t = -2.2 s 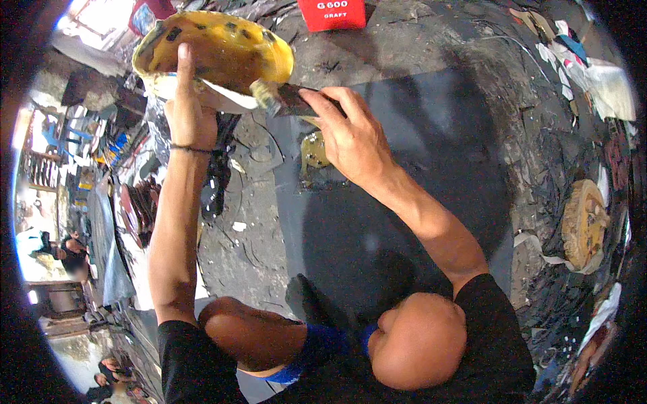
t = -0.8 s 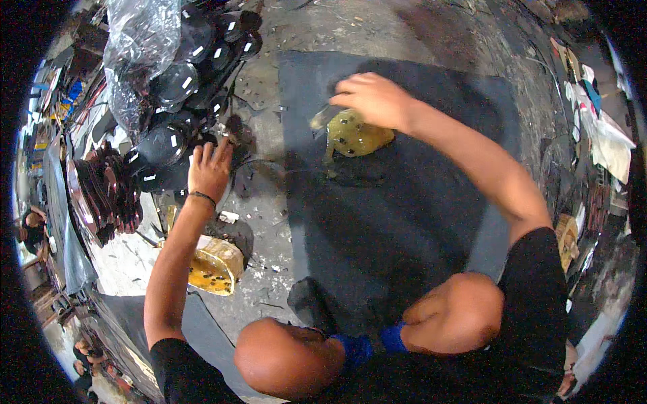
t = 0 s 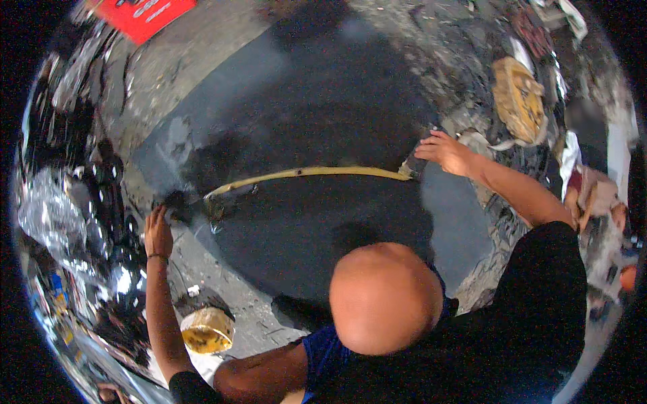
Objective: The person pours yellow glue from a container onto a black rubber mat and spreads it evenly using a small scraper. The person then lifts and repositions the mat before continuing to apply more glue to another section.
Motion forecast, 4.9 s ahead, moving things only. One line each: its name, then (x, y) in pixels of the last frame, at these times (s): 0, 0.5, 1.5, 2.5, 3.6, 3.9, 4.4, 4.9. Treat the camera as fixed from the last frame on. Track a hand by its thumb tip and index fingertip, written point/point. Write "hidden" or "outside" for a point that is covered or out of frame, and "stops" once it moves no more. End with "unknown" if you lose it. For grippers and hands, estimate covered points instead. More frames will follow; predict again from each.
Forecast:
small dark scraper: (414, 162) (496, 135) (375, 58) (310, 8) (423, 176) (401, 210) (406, 160) (287, 57)
left hand: (161, 226)/(163, 207) (145, 148)/(131, 143) (160, 154)/(132, 157) (164, 150)/(136, 151) (154, 157)/(133, 145) (146, 154)/(146, 140) (154, 200)/(134, 188) (161, 203)/(136, 191)
right hand: (436, 161)/(418, 155) (501, 134)/(506, 142) (368, 60)/(372, 70) (316, 15)/(320, 9) (443, 186)/(424, 171) (417, 215)/(417, 206) (402, 161)/(410, 163) (278, 62)/(292, 68)

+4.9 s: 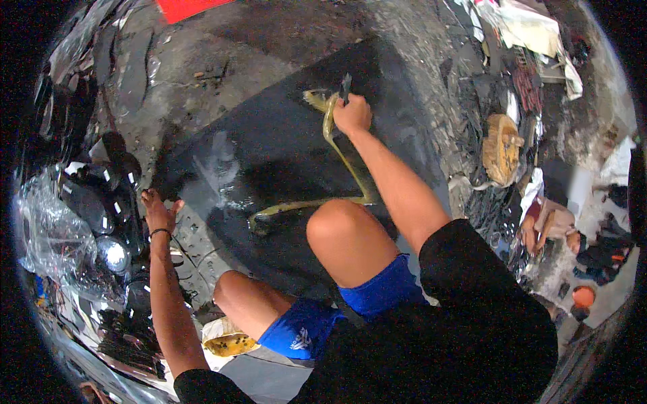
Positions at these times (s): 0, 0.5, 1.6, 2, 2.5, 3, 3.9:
small dark scraper: (345, 90) (305, 82) (240, 162) (345, 122) (383, 101) (233, 155) (244, 229)
left hand: (178, 202)/(148, 188) (185, 202)/(155, 186) (272, 272)/(262, 264) (260, 283)/(251, 276) (267, 273)/(247, 272) (276, 266)/(265, 265) (277, 271)/(265, 269)
right hand: (337, 94)/(345, 101) (306, 90)/(313, 82) (244, 144)/(234, 156) (366, 119)/(347, 113) (387, 113)/(391, 102) (238, 168)/(246, 160) (251, 212)/(237, 219)

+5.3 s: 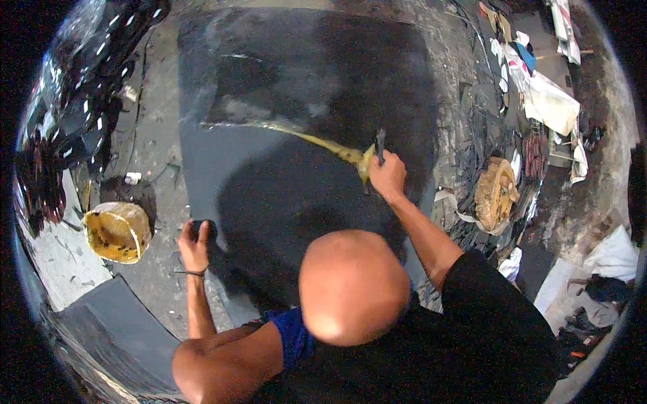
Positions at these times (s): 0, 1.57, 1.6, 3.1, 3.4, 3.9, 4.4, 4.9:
small dark scraper: (380, 147) (409, 186) (411, 184) (206, 246) (218, 196) (383, 222) (399, 185) (270, 236)
left hand: (205, 224)/(197, 219) (216, 274)/(203, 262) (214, 273)/(201, 262) (224, 272)/(217, 267) (224, 275)/(221, 272) (212, 275)/(210, 274) (211, 275)/(208, 276) (218, 272)/(213, 272)
right hand: (374, 158)/(380, 156) (416, 205)/(408, 191) (416, 203)/(410, 188) (229, 239)/(212, 242) (243, 175)/(222, 176) (406, 222)/(391, 214) (403, 201)/(409, 187) (295, 251)/(282, 235)

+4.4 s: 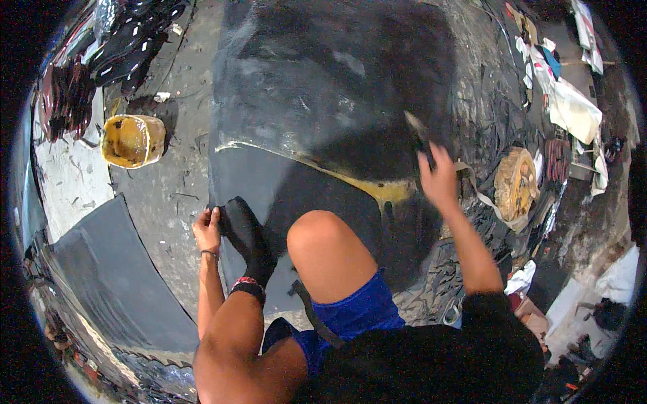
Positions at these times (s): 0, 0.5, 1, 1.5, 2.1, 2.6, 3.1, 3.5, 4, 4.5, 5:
small dark scraper: (420, 138) (283, 170) (260, 34) (238, 66) (309, 154) (406, 203) (298, 46) (253, 110) (429, 156) (351, 169) (218, 146)
left hand: (216, 209)/(213, 211) (223, 206)/(218, 208) (227, 208)/(224, 209) (227, 211)/(225, 211) (226, 206)/(224, 209) (218, 206)/(220, 211) (222, 205)/(221, 212) (224, 207)/(220, 210) (215, 210)/(213, 209) (224, 215)/(223, 218) (231, 228)/(230, 220)
right hand: (422, 154)/(430, 143) (306, 191)/(296, 171) (262, 32)/(265, 28) (252, 67)/(246, 60) (323, 146)/(308, 146) (416, 220)/(411, 204) (319, 58)/(314, 45) (278, 114)/(261, 104) (433, 169)/(440, 158) (348, 182)/(354, 178) (240, 156)/(229, 146)

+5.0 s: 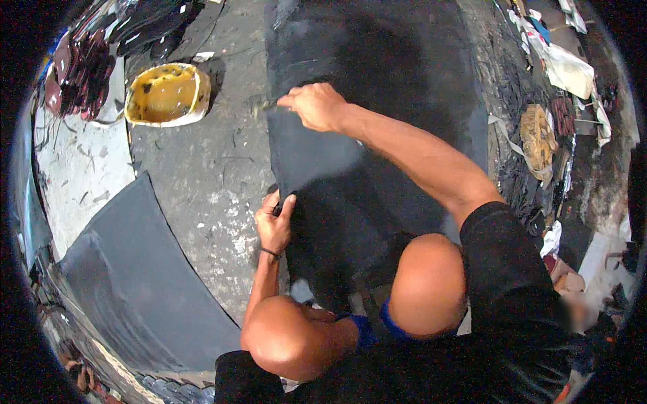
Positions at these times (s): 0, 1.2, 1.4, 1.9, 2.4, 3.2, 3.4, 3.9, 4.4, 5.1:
small dark scraper: (273, 105) (457, 255) (460, 253) (505, 245) (485, 253) (478, 226) (479, 199) (480, 122) (471, 59) (458, 209)
left hand: (291, 198)/(287, 191) (261, 249)/(253, 252) (244, 250)/(238, 249) (241, 238)/(235, 232) (231, 229)/(228, 225) (217, 217)/(194, 192) (221, 224)/(192, 193) (225, 242)/(188, 209) (233, 239)/(193, 209) (217, 222)/(190, 191)
right hand: (300, 113)/(285, 105) (466, 258)/(458, 250) (471, 262)/(471, 251) (503, 255)/(508, 249) (488, 252)/(489, 257) (476, 224)/(476, 231) (475, 197)/(476, 205) (474, 123)/(474, 129) (466, 63)/(470, 64) (470, 218)/(463, 205)

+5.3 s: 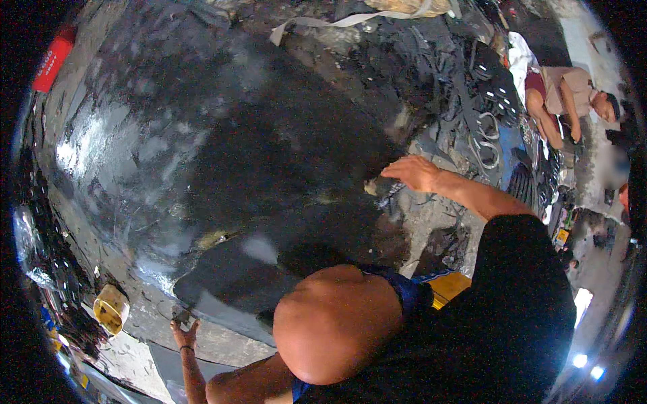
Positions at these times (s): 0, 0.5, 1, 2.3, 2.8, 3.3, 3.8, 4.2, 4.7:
small dark scraper: (381, 183) (401, 173) (357, 106) (359, 225) (262, 102) (349, 172) (310, 173) (182, 235) (184, 286)
left hand: (198, 321)/(182, 312) (210, 322)/(185, 313) (215, 319)/(189, 313) (214, 318)/(194, 313) (211, 326)/(209, 327) (215, 324)/(212, 322) (233, 310)/(223, 311) (239, 313)/(245, 315) (264, 319)/(259, 316)
right hand: (399, 174)/(381, 164) (396, 188)/(398, 176) (345, 116)/(355, 122) (370, 228)/(368, 218) (284, 105)/(273, 92) (365, 165)/(350, 156) (308, 187)/(319, 179) (197, 247)/(197, 235) (190, 282)/(181, 281)

